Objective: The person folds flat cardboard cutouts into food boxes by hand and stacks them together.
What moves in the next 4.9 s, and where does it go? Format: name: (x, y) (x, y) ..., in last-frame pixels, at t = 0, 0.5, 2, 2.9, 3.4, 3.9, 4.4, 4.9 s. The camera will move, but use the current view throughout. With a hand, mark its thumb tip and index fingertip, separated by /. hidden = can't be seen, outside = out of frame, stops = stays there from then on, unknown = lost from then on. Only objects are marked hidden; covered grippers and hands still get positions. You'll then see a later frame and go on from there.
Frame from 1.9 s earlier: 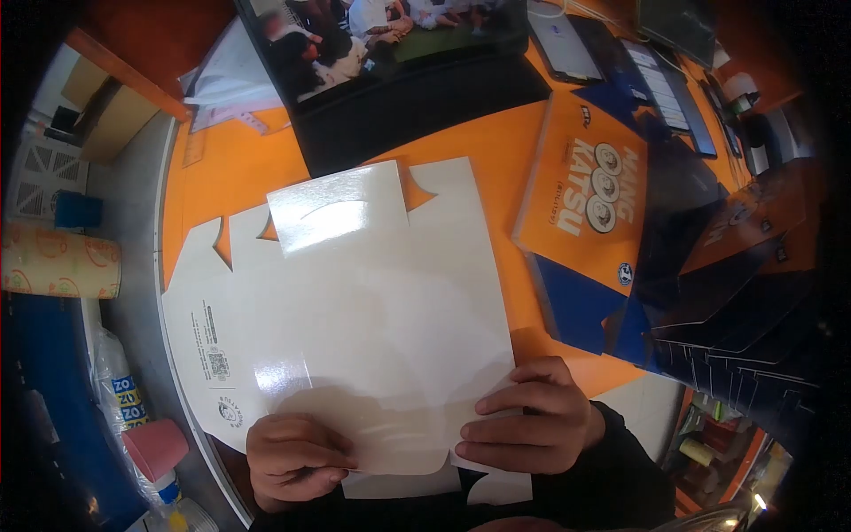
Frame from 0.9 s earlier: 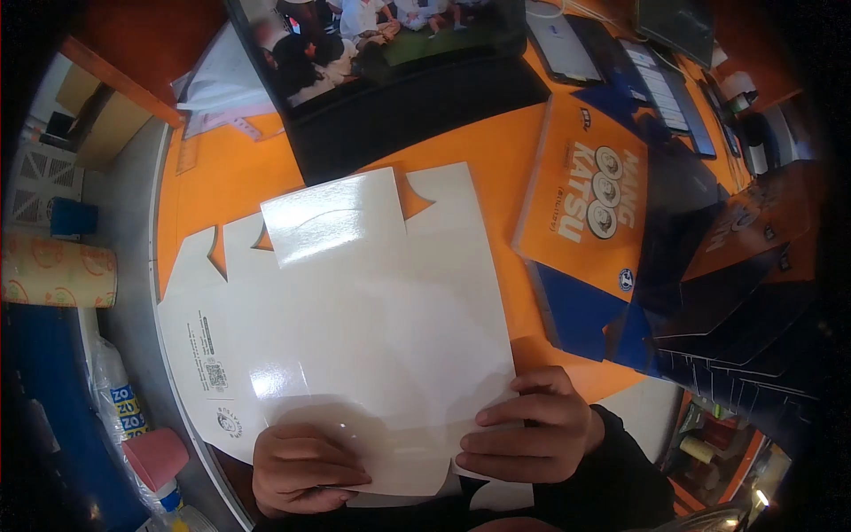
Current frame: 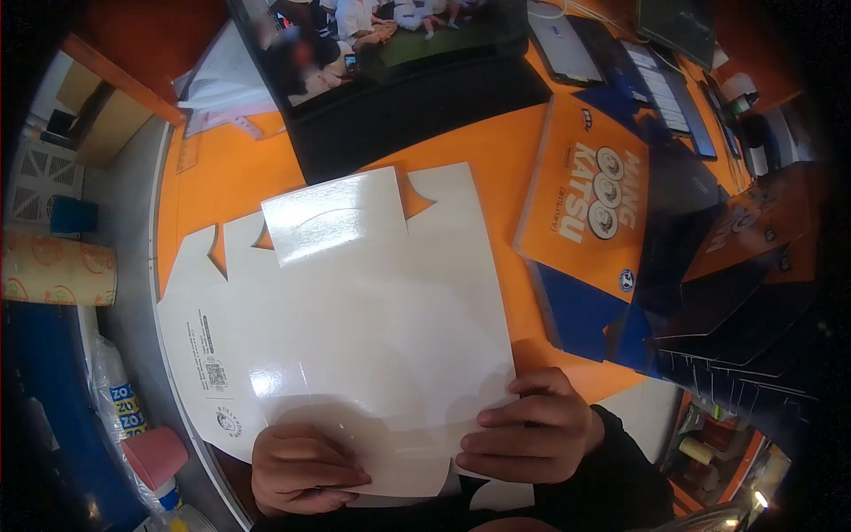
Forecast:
right hand: (474, 458)/(467, 451) (475, 459)/(466, 453) (473, 460)/(465, 452) (478, 461)/(468, 455) (476, 463)/(467, 455) (479, 464)/(467, 454) (495, 472)/(477, 471) (530, 458)/(547, 501)

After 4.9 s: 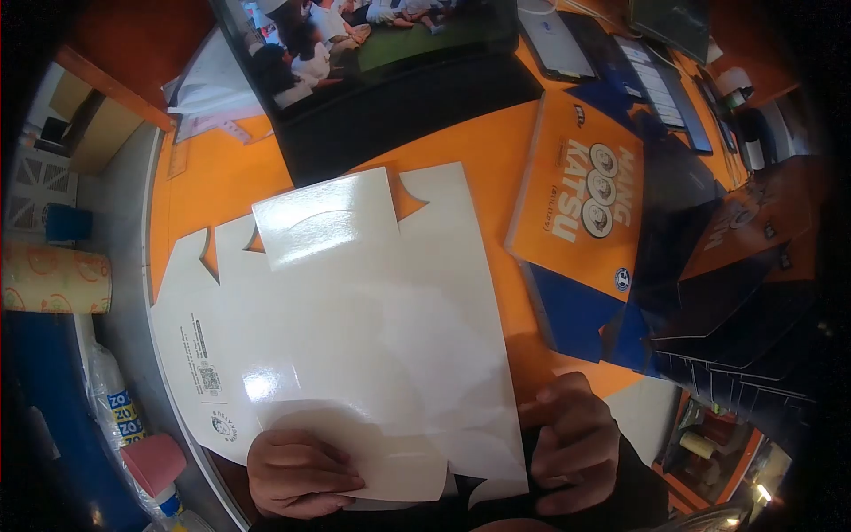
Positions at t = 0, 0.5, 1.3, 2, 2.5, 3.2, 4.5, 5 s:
right hand: (525, 462)/(543, 506) (519, 471)/(527, 483) (524, 445)/(527, 467) (528, 437)/(560, 450) (509, 448)/(557, 454) (509, 452)/(555, 454) stops

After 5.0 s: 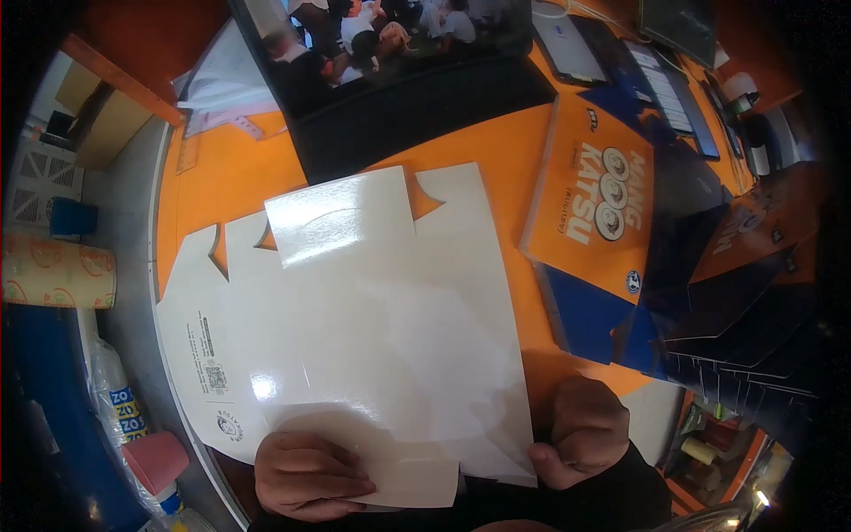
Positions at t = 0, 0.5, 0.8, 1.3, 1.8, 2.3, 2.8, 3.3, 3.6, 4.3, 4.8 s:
right hand: (520, 456)/(564, 455) (518, 458)/(560, 457) (518, 458)/(561, 456) (519, 459)/(562, 456) (519, 456)/(563, 455) (517, 453)/(566, 456) (532, 474)/(574, 467) (540, 436)/(570, 439) stops

